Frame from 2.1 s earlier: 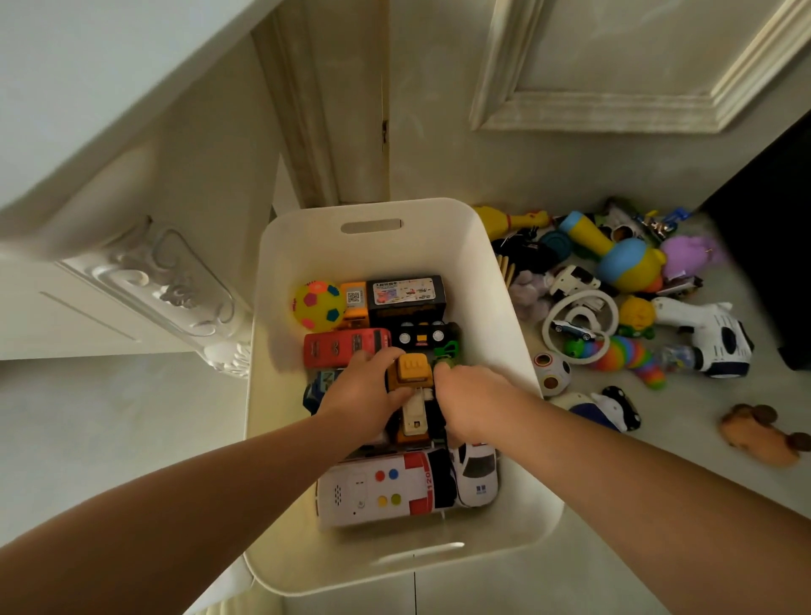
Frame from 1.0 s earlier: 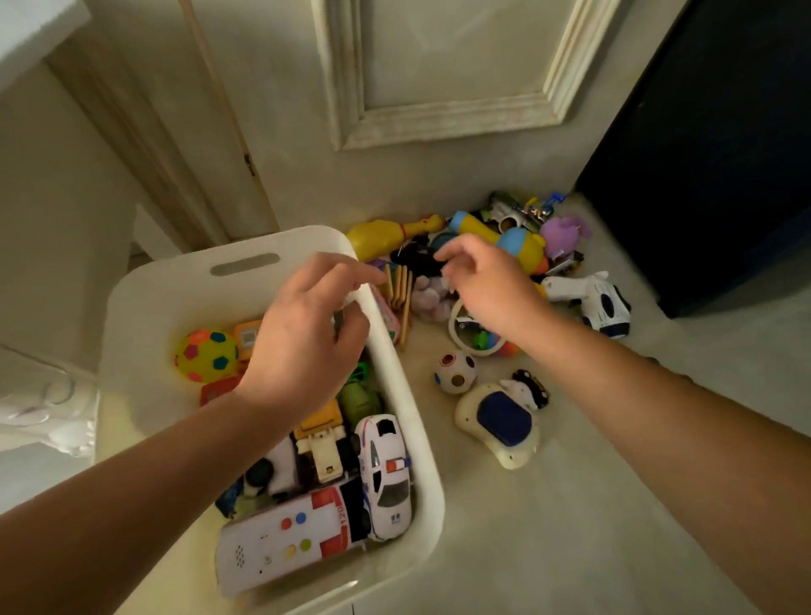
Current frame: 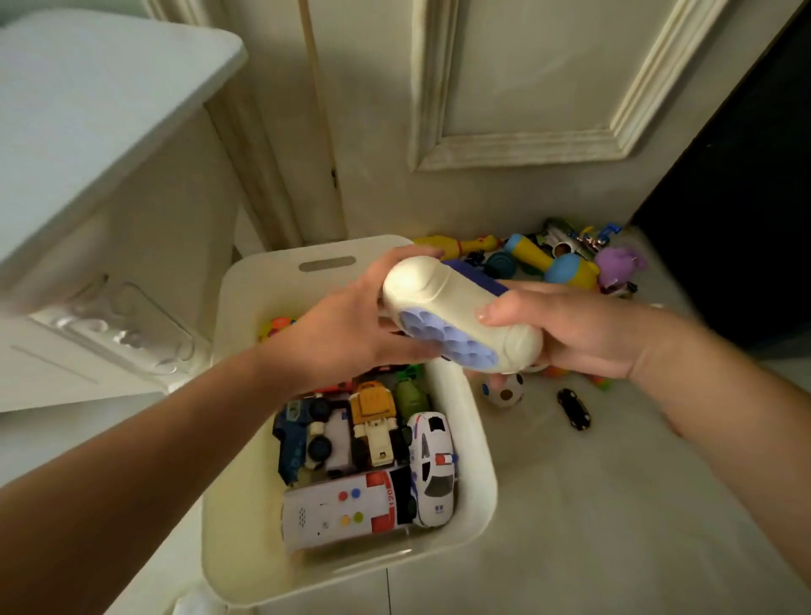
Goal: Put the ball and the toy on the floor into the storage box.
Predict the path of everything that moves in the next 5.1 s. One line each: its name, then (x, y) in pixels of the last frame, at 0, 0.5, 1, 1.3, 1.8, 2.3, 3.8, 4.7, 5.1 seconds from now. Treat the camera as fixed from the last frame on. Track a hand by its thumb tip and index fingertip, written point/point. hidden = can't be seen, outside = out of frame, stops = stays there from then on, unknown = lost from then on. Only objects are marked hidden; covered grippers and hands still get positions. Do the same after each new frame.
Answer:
cream and blue pop-it game: (459, 317) (301, 417) (311, 449) (311, 448) (338, 363) (349, 424) (437, 462) stops
white toy police car: (432, 467) (432, 467) (432, 467) (432, 467) (433, 470) (427, 414) (329, 419) (287, 441) (293, 448)
left hand: (443, 355)/(444, 257) (314, 403)/(301, 375) (288, 460)/(312, 403) (303, 456)/(319, 393) (340, 347)/(324, 338) (364, 409)/(346, 376) (268, 389)/(287, 377) (280, 360)/(304, 343) (420, 301)/(448, 280)
right hand: (482, 318)/(439, 313) (301, 419)/(318, 427) (305, 446)/(330, 447) (306, 439)/(324, 425) (413, 411)/(413, 406) (403, 403)/(398, 362) (281, 393)/(314, 371) (290, 417)/(296, 365) (529, 280)/(511, 269)

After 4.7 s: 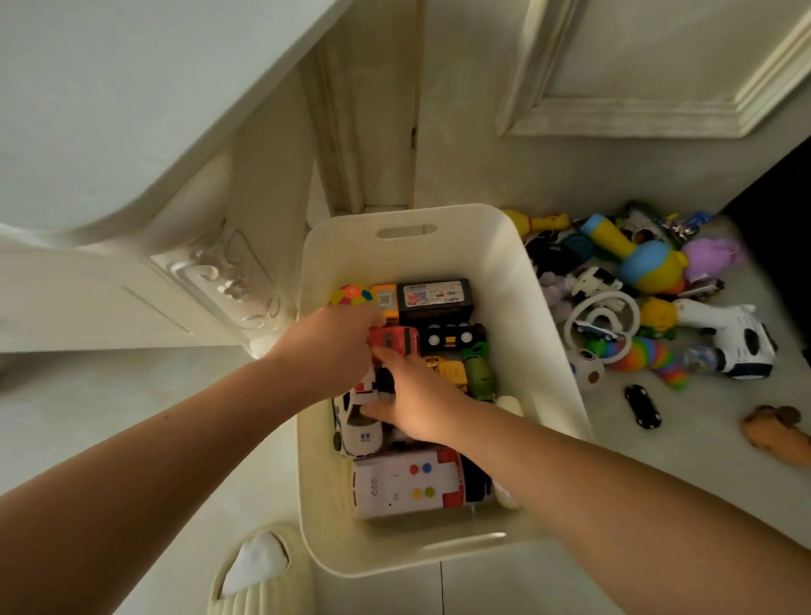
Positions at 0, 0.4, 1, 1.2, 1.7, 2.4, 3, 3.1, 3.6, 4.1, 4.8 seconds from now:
white puzzle ball with colored spots: (584, 369) (584, 369) (584, 369) (585, 367) (593, 282) (598, 259) (439, 250) (393, 283) (379, 336) (379, 322) (444, 321)
red and cream toy truck: (596, 283) (596, 283) (596, 283) (596, 283) (596, 283) (601, 278) (512, 262) (452, 311) (411, 369) (403, 401) (406, 399)
left hand: (366, 326)/(388, 311) (530, 279)/(563, 258) (596, 238)/(627, 230) (566, 240)/(589, 229) (610, 303)/(629, 217) (617, 284)/(613, 221) (451, 237)/(445, 249) (413, 268)/(401, 276) (406, 328)/(375, 311) (404, 317)/(376, 299) (455, 365)/(432, 298)
right hand: (368, 385)/(373, 332) (631, 266)/(612, 252) (600, 330)/(597, 317) (571, 330)/(584, 326) (590, 253)/(565, 264) (602, 276)/(612, 257) (509, 263)/(510, 243) (454, 326)/(463, 295) (402, 383)/(410, 336) (400, 431)/(385, 389) (424, 324)/(445, 291)

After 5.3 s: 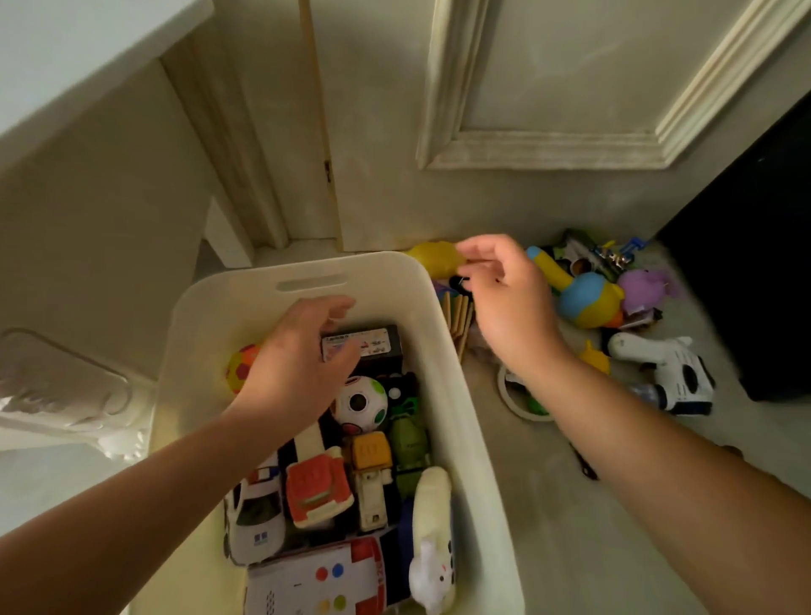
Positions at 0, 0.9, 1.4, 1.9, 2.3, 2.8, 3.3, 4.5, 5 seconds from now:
red and cream toy truck: (316, 477) (316, 477) (316, 477) (316, 477) (316, 477) (316, 477) (316, 477) (304, 527) outside
black toy motorcycle: hidden (495, 291) (519, 204) (501, 225) (481, 216) (346, 421) (303, 430) (391, 442) outside
round teal toy with buttons: (514, 284) (514, 284) (514, 284) (512, 292) (526, 266) (404, 336) (397, 358) stops
left hand: (355, 334)/(355, 291) (484, 278)/(502, 229) (537, 224)/(521, 182) (516, 233)/(503, 194) (501, 220)/(493, 196) (353, 402)/(346, 390) (311, 406)/(300, 399) (341, 511)/(349, 472) (604, 512)/(567, 346)
right hand: (479, 269)/(458, 247) (524, 286)/(533, 279) (583, 221)/(565, 220) (508, 298)/(524, 280) (550, 266)/(532, 263) (391, 369)/(411, 295) (408, 395)/(392, 331) (386, 450)/(403, 372) (559, 398)/(526, 343)

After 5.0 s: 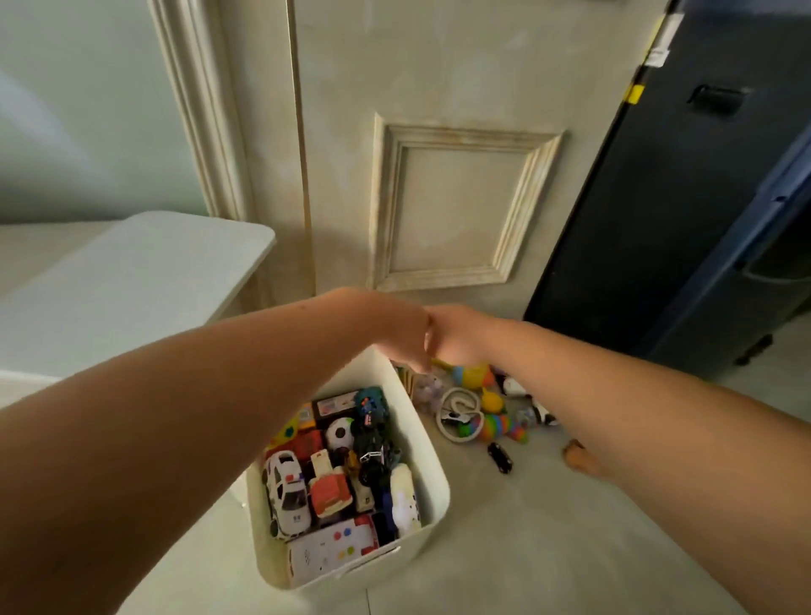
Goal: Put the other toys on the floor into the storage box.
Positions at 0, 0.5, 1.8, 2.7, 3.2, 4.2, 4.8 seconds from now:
rainbow slug toy: (494, 426) (494, 426) (499, 416) (494, 403) (490, 377) (282, 412) (300, 446)
white and navy bubble gun: (532, 403) (532, 403) (532, 403) (537, 415) (532, 434) (357, 392) (319, 389)
small black and yellow toy car: (499, 457) (499, 457) (533, 419) hidden hidden (383, 373) (362, 377)
left hand: (432, 370)/(426, 342) (490, 400)/(495, 377) (499, 421)/(485, 411) (503, 405)/(486, 400) (506, 382)/(486, 376) (298, 406)/(276, 395) (322, 451)/(309, 422)
right hand: (418, 346)/(413, 340) (522, 387)/(502, 380) (526, 427)/(532, 390) (533, 417)/(559, 394) (530, 428)/(544, 424) (349, 389)/(357, 369) (315, 397)/(321, 370)

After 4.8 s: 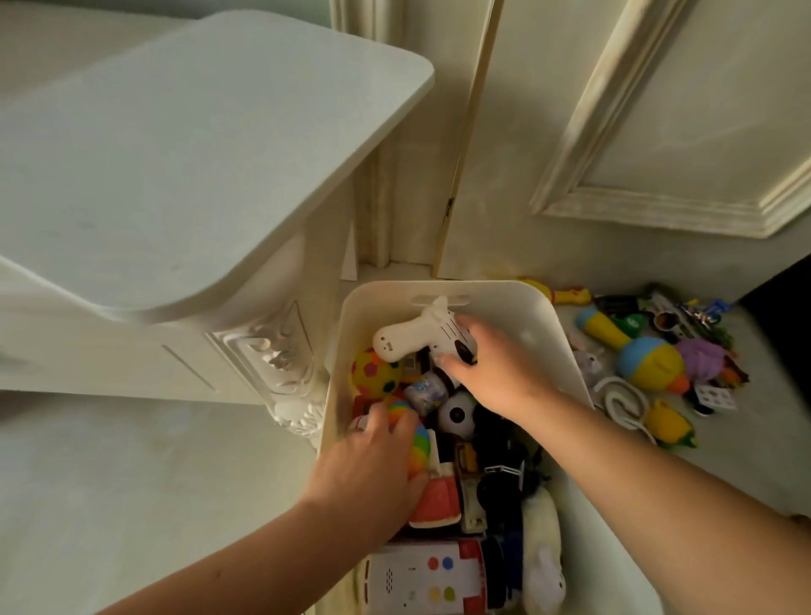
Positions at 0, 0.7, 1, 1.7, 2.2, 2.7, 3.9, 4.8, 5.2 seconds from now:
rainbow slug toy: (408, 434) (406, 447) (410, 446) (393, 407) (397, 411) (403, 417) (393, 412) stops
white and navy bubble gun: (437, 339) (437, 333) (449, 355) (442, 361) (447, 355) stops
small black and yellow toy car: (523, 353) (480, 344) (466, 385) (470, 376) (437, 413) hidden hidden hidden hidden
yellow and blue duck microphone: hidden hidden hidden hidden hidden hidden (646, 353) (667, 276) (653, 251)
yellow and green turtle toy: (669, 425) (669, 425) (669, 425) (669, 425) (669, 425) (669, 425) (669, 425) (669, 425) (663, 404)
left hand: (440, 453)/(425, 397) (436, 463)/(407, 407) (442, 470)/(406, 409) (415, 437)/(415, 399) (409, 420)/(393, 369) (416, 417)/(394, 373) (629, 396)/(659, 340) (642, 316)/(628, 313) (639, 294)/(628, 297)
right hand: (435, 355)/(448, 315) (451, 354)/(477, 318) (458, 405)/(470, 360) (452, 371)/(462, 350) (446, 419)/(442, 390) (503, 414)/(475, 400) (626, 375)/(670, 340) (687, 337)/(673, 343) (636, 415)/(659, 392)

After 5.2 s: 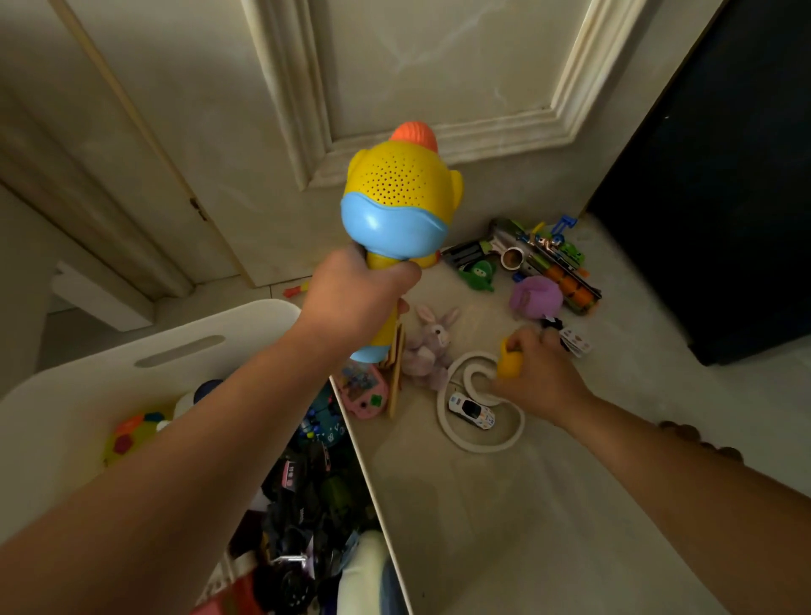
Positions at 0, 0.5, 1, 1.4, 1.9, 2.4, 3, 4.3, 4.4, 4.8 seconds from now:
yellow and blue duck microphone: (397, 216) (352, 189) (338, 228) (252, 382) (170, 590) outside outside outside stops
yellow and green turtle toy: (512, 361) (490, 383) (456, 415) (414, 601) outside outside outside (252, 588) outside outside
pale purple plush bunny: (428, 351) (433, 343) (429, 363) (381, 447) outside outside outside outside outside outside
left hand: (408, 271)/(401, 276) (364, 257)/(354, 273) (356, 300)/(347, 311) (271, 471)/(256, 487) outside outside outside outside outside outside
right hand: (486, 385)/(506, 349) (412, 415)/(410, 341) (429, 405)/(432, 366) (425, 568)/(380, 461) outside outside outside (248, 614)/(238, 511) outside/(229, 524) outside/(195, 503)

